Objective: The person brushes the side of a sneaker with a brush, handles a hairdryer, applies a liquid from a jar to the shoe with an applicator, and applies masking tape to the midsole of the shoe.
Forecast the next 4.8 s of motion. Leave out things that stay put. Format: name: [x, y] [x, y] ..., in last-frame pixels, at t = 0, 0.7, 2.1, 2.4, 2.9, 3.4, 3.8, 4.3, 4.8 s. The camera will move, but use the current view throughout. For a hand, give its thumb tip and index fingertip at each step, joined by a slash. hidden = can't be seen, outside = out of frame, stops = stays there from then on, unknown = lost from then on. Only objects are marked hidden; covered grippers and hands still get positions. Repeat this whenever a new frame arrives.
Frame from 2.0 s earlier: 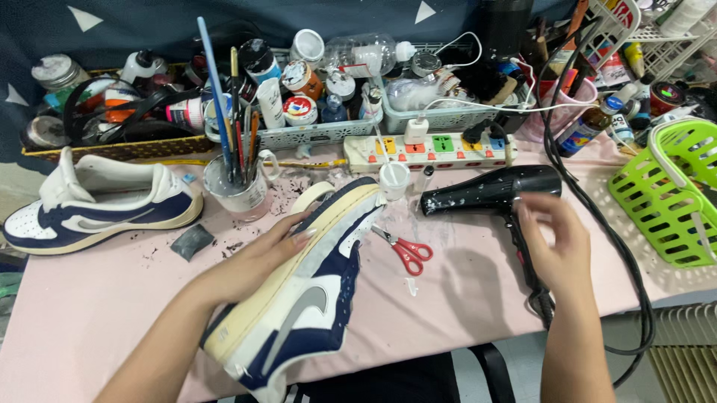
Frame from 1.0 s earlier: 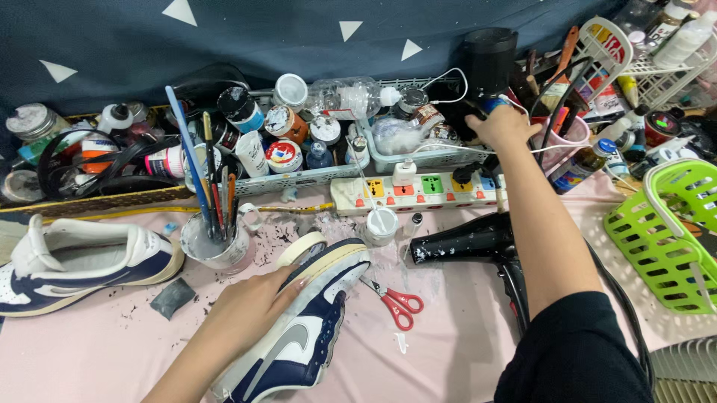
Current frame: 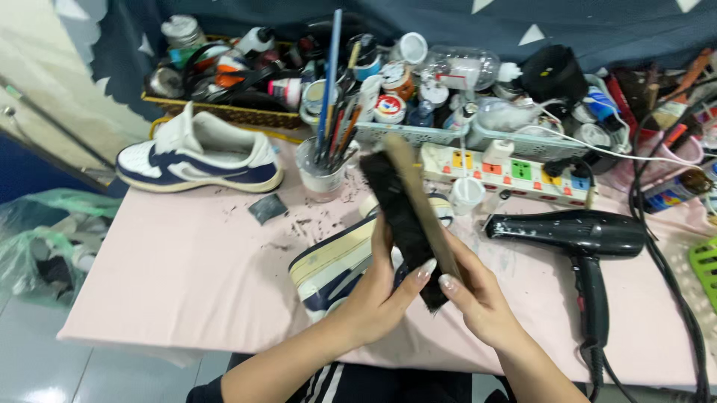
navy and white sneaker with taped side: [342, 266] [342, 266] [379, 269] [387, 266] [395, 275] [414, 261] [407, 257] [363, 254] [366, 241]
wooden shoe brush with black bristles: [410, 222] [312, 302] [474, 247] [502, 242] [484, 229] [542, 220] [530, 203] [500, 254] [480, 321]
left hand: [424, 272]/[384, 209] [267, 255]/[273, 237] [401, 259]/[369, 214] [409, 257]/[378, 208] [404, 246]/[371, 194] [400, 254]/[355, 202] [396, 249]/[367, 204] [375, 210]/[383, 187] [379, 203]/[393, 181]
right hand: [440, 279]/[437, 229] [349, 352]/[336, 301] [467, 281]/[489, 248] [503, 276]/[519, 244] [495, 298]/[518, 247] [555, 283]/[578, 240] [541, 277]/[567, 228] [526, 327]/[540, 265] [527, 377]/[509, 313]

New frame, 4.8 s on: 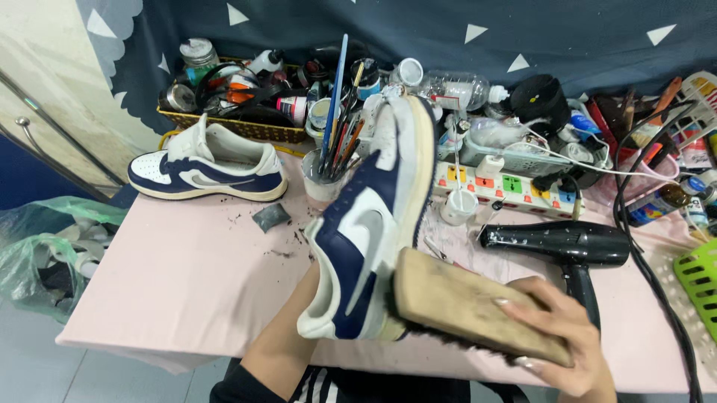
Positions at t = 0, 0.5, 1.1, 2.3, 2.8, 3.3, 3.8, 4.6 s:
navy and white sneaker with taped side: [372, 224] [393, 219] [382, 226] [385, 224] [380, 259] [364, 266] [358, 264] [363, 268]
wooden shoe brush with black bristles: [476, 308] [468, 330] [480, 273] [587, 98] stops
black hairdryer: [566, 244] [566, 244] [566, 244] [566, 244] [564, 233] [615, 196] [439, 151] [488, 156]
left hand: [380, 201]/[392, 183] [385, 200]/[398, 183] [389, 199]/[405, 184] [381, 193]/[401, 182] [390, 229]/[382, 189] [382, 253]/[386, 223] [309, 249]/[307, 220] [352, 231]/[352, 222]
right hand: [521, 364]/[503, 302] [509, 361]/[499, 328] [532, 302]/[522, 257] [428, 307]/[432, 251] [559, 275]/[579, 278] [604, 276]/[633, 243] [484, 218]/[488, 170] [522, 228]/[535, 189]

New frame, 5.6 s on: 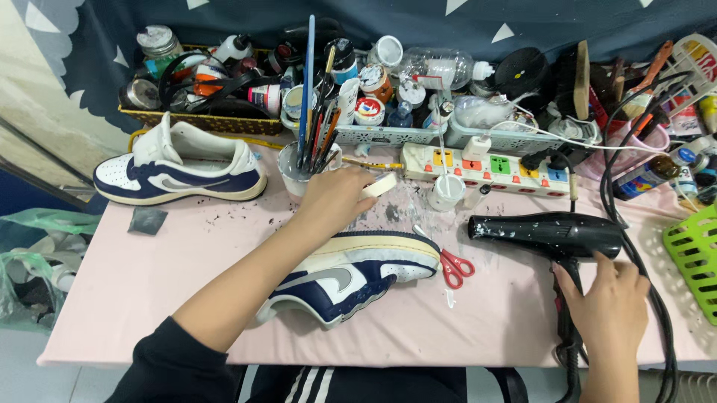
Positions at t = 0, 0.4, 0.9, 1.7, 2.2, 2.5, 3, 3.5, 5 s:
navy and white sneaker with taped side: [350, 274] [350, 274] [347, 278] [357, 276] [344, 283] [344, 286] [343, 285] [343, 285] [337, 282]
roll of masking tape: [379, 186] [395, 73] [392, 80] stops
red-handled scissors: [450, 264] [450, 264] [450, 264] [450, 264] [450, 264] [450, 264] [450, 264] [452, 280] hidden
left hand: [375, 202]/[369, 186] [406, 123]/[398, 72] [294, 229]/[278, 203] [306, 192]/[274, 139] [296, 268]/[292, 247] [296, 271]/[293, 250] [294, 271]/[290, 253] [291, 270]/[289, 252] [284, 353]/[271, 254]
right hand: [553, 272]/[587, 257] [453, 231]/[458, 205] [409, 286]/[412, 237] [415, 283]/[424, 246] [431, 278]/[468, 253] [405, 304]/[432, 272] [444, 300]/[457, 272] [444, 290]/[453, 267] [431, 158]/[423, 137]

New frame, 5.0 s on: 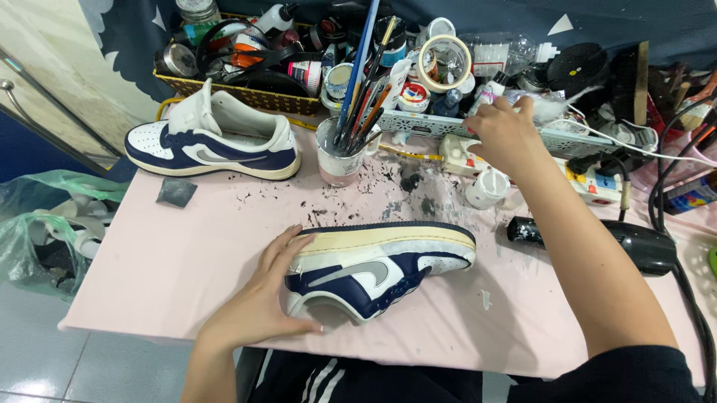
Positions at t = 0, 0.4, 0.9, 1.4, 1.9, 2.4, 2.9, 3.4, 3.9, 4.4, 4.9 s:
red-handled scissors: hidden [484, 90] [487, 106] stops
small jar of white paint: [488, 188] [488, 188] [488, 188] [488, 188] [488, 188] [484, 191] [443, 170] [402, 176] stops
thin white applicator brush: [491, 170] [491, 170] [491, 170] [491, 170] [509, 142] [542, 148] [508, 126] [430, 130] [411, 121] [401, 103] [401, 112]
left hand: [318, 334]/[310, 233] [314, 305]/[314, 233] [320, 293]/[308, 230] [321, 296]/[307, 234] [379, 268]/[383, 212] [469, 210]/[480, 162] [433, 193]/[439, 142] [409, 176]/[396, 132] [413, 135]/[421, 107] [405, 127]/[404, 110] [413, 126]/[404, 116]
right hand: [477, 151]/[471, 128] [489, 85]/[491, 65] [484, 184]/[532, 118] [493, 169]/[535, 140] [512, 102]/[522, 108] [544, 141]/[548, 142] [516, 130]/[513, 126] [429, 131]/[437, 129] [432, 125]/[424, 132] [411, 147]/[419, 145] [437, 154]/[442, 140]

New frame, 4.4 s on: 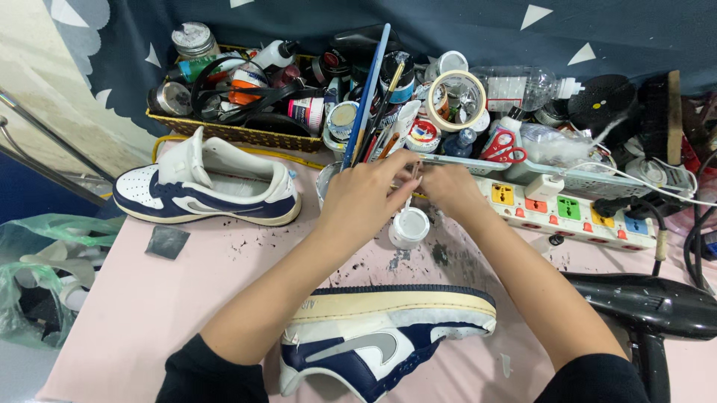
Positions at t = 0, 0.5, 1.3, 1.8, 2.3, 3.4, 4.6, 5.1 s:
thin white applicator brush: [412, 188] [412, 198] [419, 199] [417, 200] [416, 199] [419, 202] [416, 199] [414, 199]
small white cotton wad: hidden [446, 193] [420, 206] [419, 208] [416, 206] hidden [440, 217] [447, 199]
left hand: [415, 184]/[414, 164] [424, 183]/[414, 171] [427, 174]/[417, 166] [425, 174]/[419, 167] [424, 173]/[419, 167] [415, 177]/[415, 157] [421, 166]/[412, 159] [421, 175]/[408, 163]
right hand: [420, 186]/[429, 182] [450, 204]/[455, 188] [421, 212]/[422, 204] [421, 213]/[420, 202] [420, 211]/[419, 203] [429, 199]/[430, 191] [421, 221]/[424, 217] [452, 208]/[452, 198]

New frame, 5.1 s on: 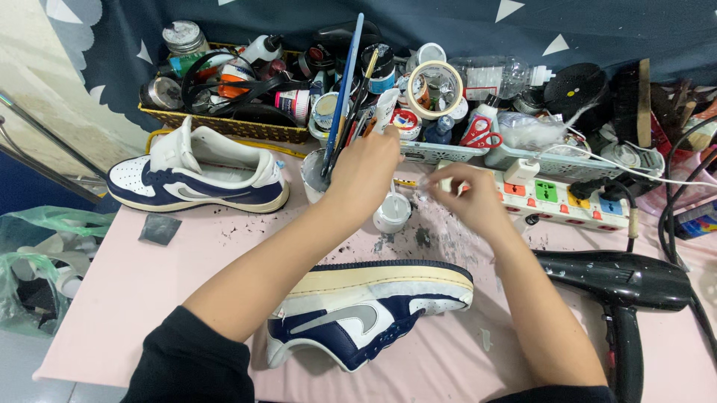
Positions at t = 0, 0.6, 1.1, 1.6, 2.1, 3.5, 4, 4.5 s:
thin white applicator brush: [393, 181] [390, 185] [394, 184] [399, 186] [395, 185] [389, 175] [356, 158] hidden
small white cotton wad: [426, 182] [443, 174] hidden hidden hidden hidden hidden hidden
left hand: [399, 158]/[386, 147] [398, 172]/[389, 145] [396, 174]/[390, 141] [403, 174]/[395, 154] [399, 170]/[390, 145] [386, 145]/[377, 131] [369, 165]/[340, 159] [466, 148]/[449, 132]
right hand: [430, 190]/[430, 181] [448, 169]/[449, 155] [503, 170]/[490, 168] [537, 137]/[554, 123] [549, 134]/[557, 121] [525, 150]/[517, 150] [532, 153]/[522, 152] [559, 133]/[571, 125]

